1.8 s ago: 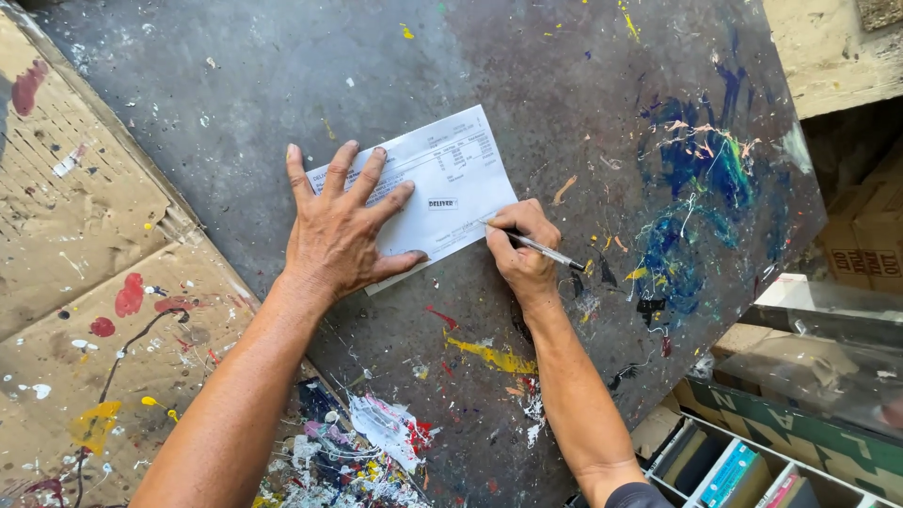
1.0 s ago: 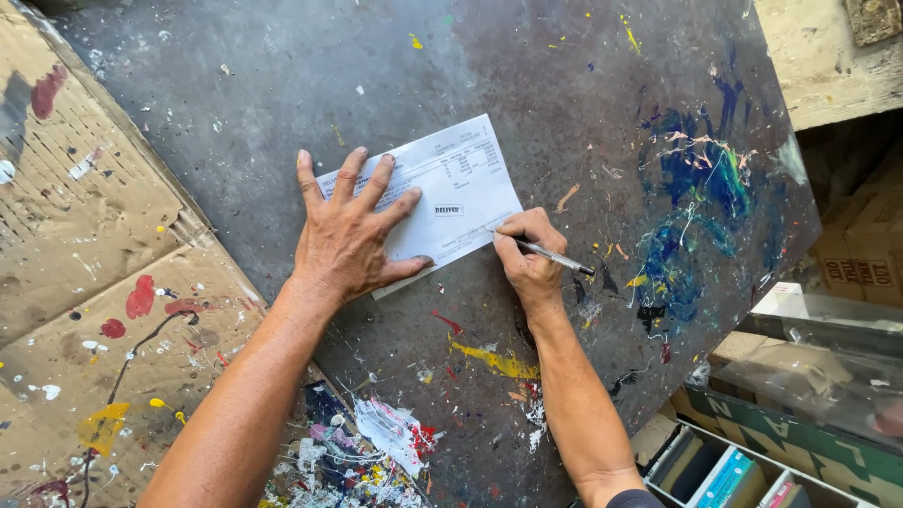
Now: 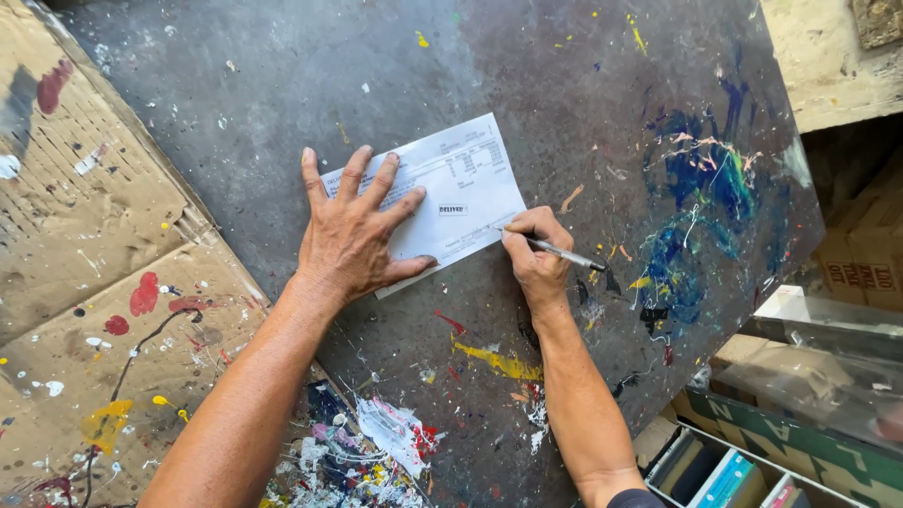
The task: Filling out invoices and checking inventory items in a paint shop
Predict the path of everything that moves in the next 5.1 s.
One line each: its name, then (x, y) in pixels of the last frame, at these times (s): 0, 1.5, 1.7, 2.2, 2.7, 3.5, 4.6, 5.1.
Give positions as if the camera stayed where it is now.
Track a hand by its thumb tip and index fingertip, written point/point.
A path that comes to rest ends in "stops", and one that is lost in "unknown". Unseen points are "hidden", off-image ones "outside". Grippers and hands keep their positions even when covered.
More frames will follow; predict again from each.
ballpoint pen: (553, 250) (560, 244) (564, 241) (562, 241) (571, 247) (526, 266) (544, 240) (613, 439)
white paper invoice: (427, 203) (430, 201) (430, 200) (428, 203) (428, 202) (429, 202) (443, 209) (504, 309)
left hand: (425, 259)/(418, 199) (426, 258)/(419, 197) (426, 258)/(420, 197) (426, 257)/(420, 198) (426, 258)/(419, 197) (427, 258)/(420, 197) (431, 232)/(380, 124) (470, 285)/(477, 265)
right hand: (508, 228)/(510, 231) (517, 223)/(518, 225) (521, 219)/(524, 222) (521, 219)/(524, 222) (528, 222)/(529, 226) (489, 238)/(490, 239) (531, 210)/(524, 191) (629, 401)/(613, 391)

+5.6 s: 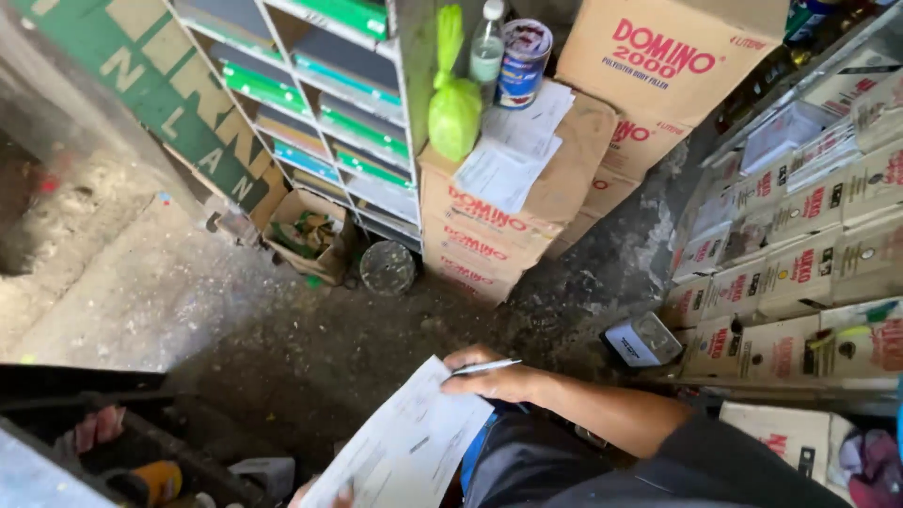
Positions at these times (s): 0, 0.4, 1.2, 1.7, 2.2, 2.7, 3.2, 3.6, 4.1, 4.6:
ballpoint pen: (484, 367) (606, 120) (535, 30) (548, 140) (538, 168) (531, 176) (532, 184) (536, 174) (542, 176) (393, 348)
white paper invoice: (405, 442) (554, 198) (530, 115) (531, 115) (531, 115) (531, 115) (531, 115) (531, 115) (531, 115) hidden
white paper invoice: (497, 175) (497, 175) (497, 175) (494, 181) (492, 184) (492, 176) (486, 184) (488, 181) (454, 255) outside
left hand: (346, 469)/(337, 456) (509, 218)/(510, 233) (501, 129)/(491, 140) (479, 187)/(448, 189) (476, 188)/(470, 197) (477, 165)/(460, 185) (467, 185)/(463, 195) (469, 184)/(468, 194) (428, 257)/(430, 271) outside
right hand: (442, 390)/(441, 387) (571, 121)/(577, 99) (526, 58)/(507, 18) (530, 163)/(518, 127) (524, 188)/(515, 157) (519, 201)/(505, 167) (523, 209)/(508, 177) (526, 202)/(512, 162) (525, 196)/(517, 157) (458, 383)/(448, 387)

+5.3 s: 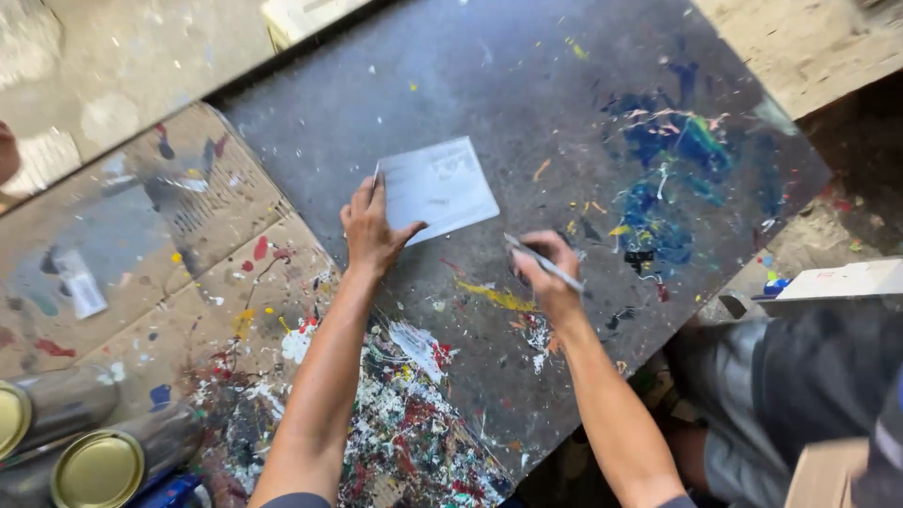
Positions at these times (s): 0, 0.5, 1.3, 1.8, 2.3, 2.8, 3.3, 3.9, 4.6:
ballpoint pen: (546, 264) (520, 181) (506, 198) (506, 195) (508, 196) (510, 194) (511, 195) (521, 191) (513, 196)
white paper invoice: (435, 190) (436, 165) stops
right hand: (515, 251)/(520, 240) (482, 174)/(486, 169) (474, 193)/(473, 192) (475, 192)/(474, 191) (476, 190)/(477, 191) (478, 190)/(478, 191) stops

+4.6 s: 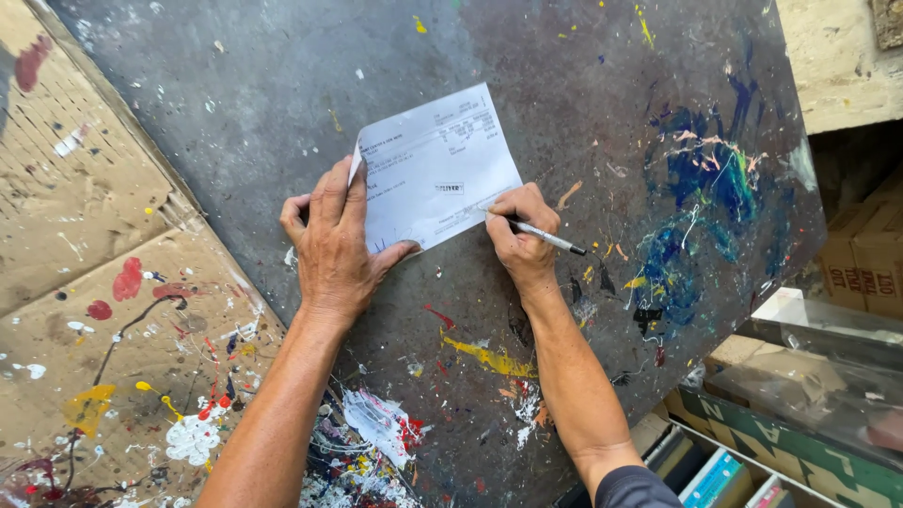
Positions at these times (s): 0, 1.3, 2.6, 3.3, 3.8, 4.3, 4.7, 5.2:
ballpoint pen: (535, 231) (552, 223) (550, 224) (552, 222) (563, 221) (560, 220) (560, 220) (521, 237)
right hand: (494, 209)/(496, 214) (506, 202)/(508, 205) (506, 202)/(509, 205) (506, 201)/(508, 204) (517, 198)/(518, 201) (516, 199)/(516, 201) (516, 201)/(516, 203) (479, 212)/(482, 216)

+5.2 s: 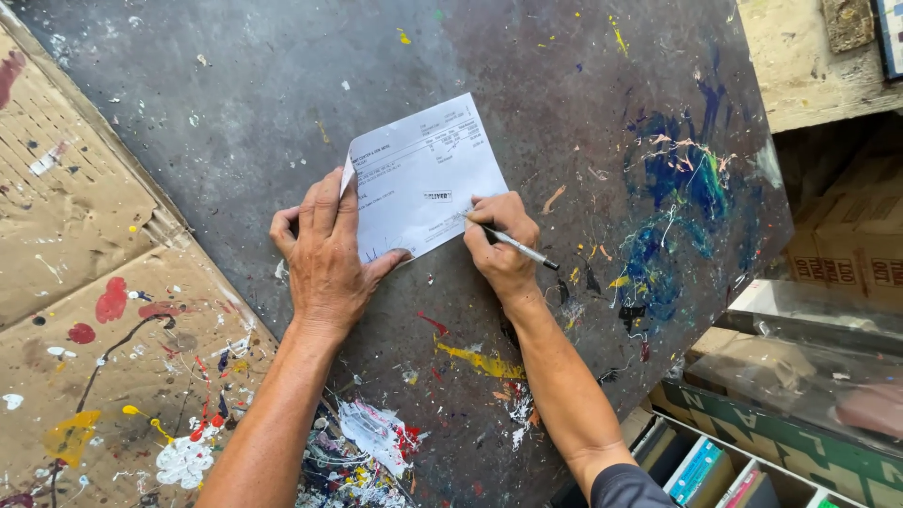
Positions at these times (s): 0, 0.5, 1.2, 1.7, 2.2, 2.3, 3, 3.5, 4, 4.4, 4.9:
ballpoint pen: (511, 241) (507, 245) (518, 243) outside outside outside outside outside outside outside hidden
white paper invoice: (425, 179) (424, 179) (424, 180) (494, 232) outside outside outside outside outside outside hidden
left hand: (406, 254)/(353, 177) (405, 253)/(354, 176) (406, 258)/(360, 175) (362, 228)/(392, 190) outside outside outside outside outside outside outside
right hand: (469, 218)/(472, 221) (468, 220)/(470, 223) (473, 221)/(475, 221) outside/(541, 504) outside outside outside outside outside outside unknown

